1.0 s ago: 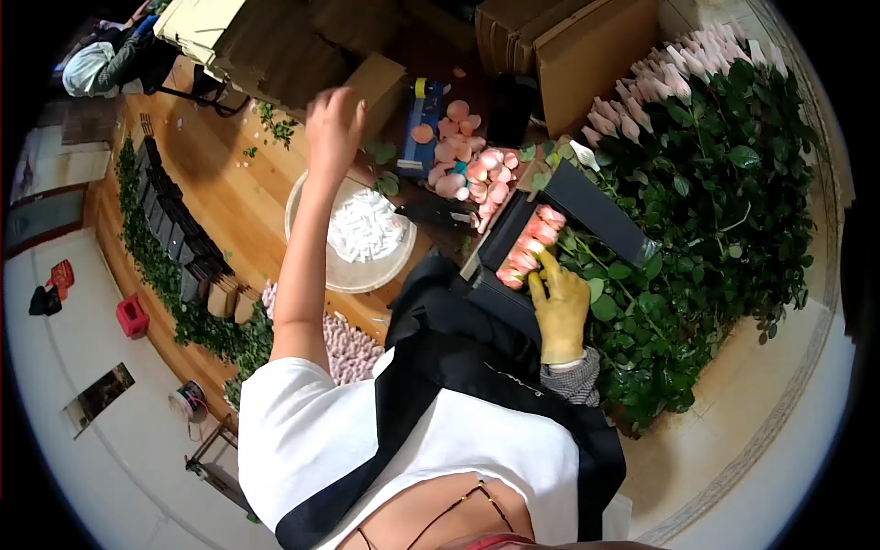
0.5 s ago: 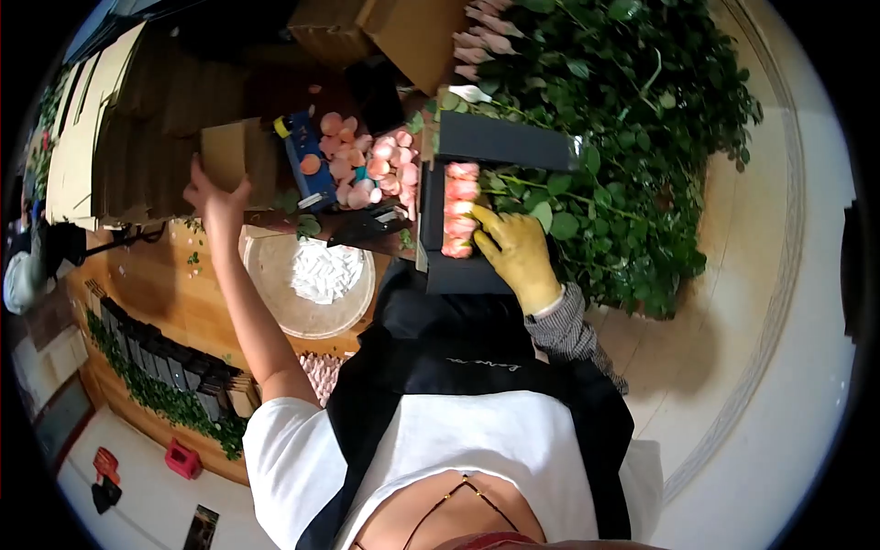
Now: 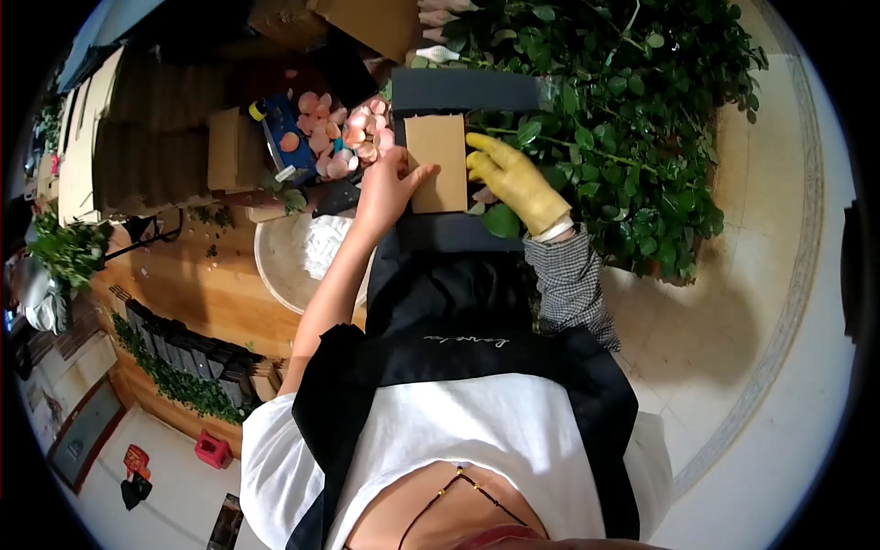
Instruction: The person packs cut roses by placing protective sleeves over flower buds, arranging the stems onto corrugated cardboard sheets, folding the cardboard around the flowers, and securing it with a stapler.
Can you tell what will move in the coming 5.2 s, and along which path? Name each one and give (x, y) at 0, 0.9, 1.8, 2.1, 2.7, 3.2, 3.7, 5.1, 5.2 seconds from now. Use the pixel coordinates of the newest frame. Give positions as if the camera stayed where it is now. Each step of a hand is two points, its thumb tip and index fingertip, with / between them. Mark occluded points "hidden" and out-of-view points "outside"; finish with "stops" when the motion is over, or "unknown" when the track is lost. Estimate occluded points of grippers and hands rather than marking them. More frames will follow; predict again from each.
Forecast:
small brown cardboard piece: (436, 164) (432, 164) (435, 146) (441, 138) hidden hidden hidden hidden hidden
black stapler: (340, 197) (340, 197) (340, 197) (340, 197) (340, 197) (340, 197) (348, 189) (358, 229) (350, 230)
left hand: (433, 170)/(411, 173) (445, 196)/(443, 137) (438, 199)/(444, 149) (430, 199)/(444, 151) (433, 191)/(425, 147) (407, 214)/(392, 178) (339, 211)/(336, 178) (361, 257)/(342, 222) (336, 254)/(329, 221)
right hand: (465, 162)/(462, 147) (500, 239)/(491, 218) (456, 162)/(470, 152) (458, 79)/(466, 34) (489, 172)/(474, 139) (447, 185)/(430, 153) (445, 182)/(425, 151) (441, 179)/(423, 151) (438, 181)/(422, 152)

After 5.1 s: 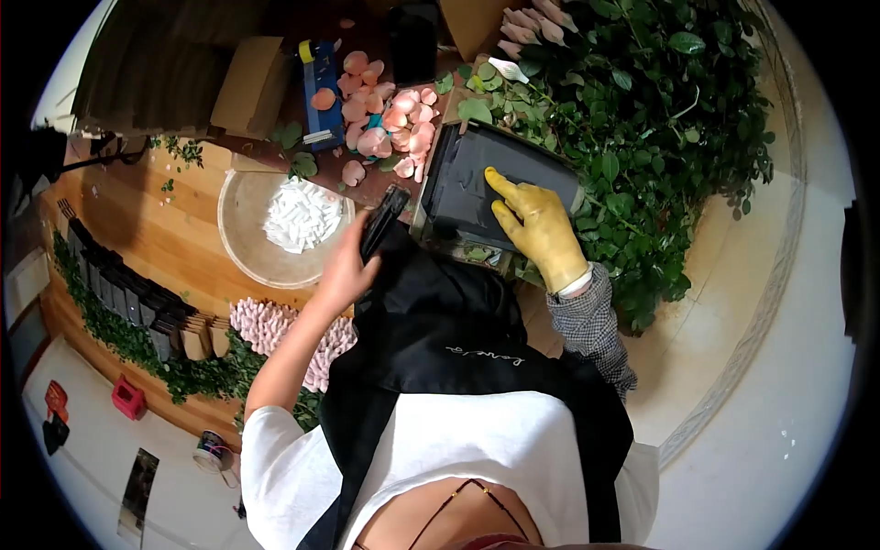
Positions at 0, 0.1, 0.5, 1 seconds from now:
black stapler: (382, 223) (376, 223) (389, 226) (382, 192)
left hand: (373, 251)/(364, 210) (348, 243)/(353, 205) (371, 225)/(400, 201) (361, 194)/(376, 163)

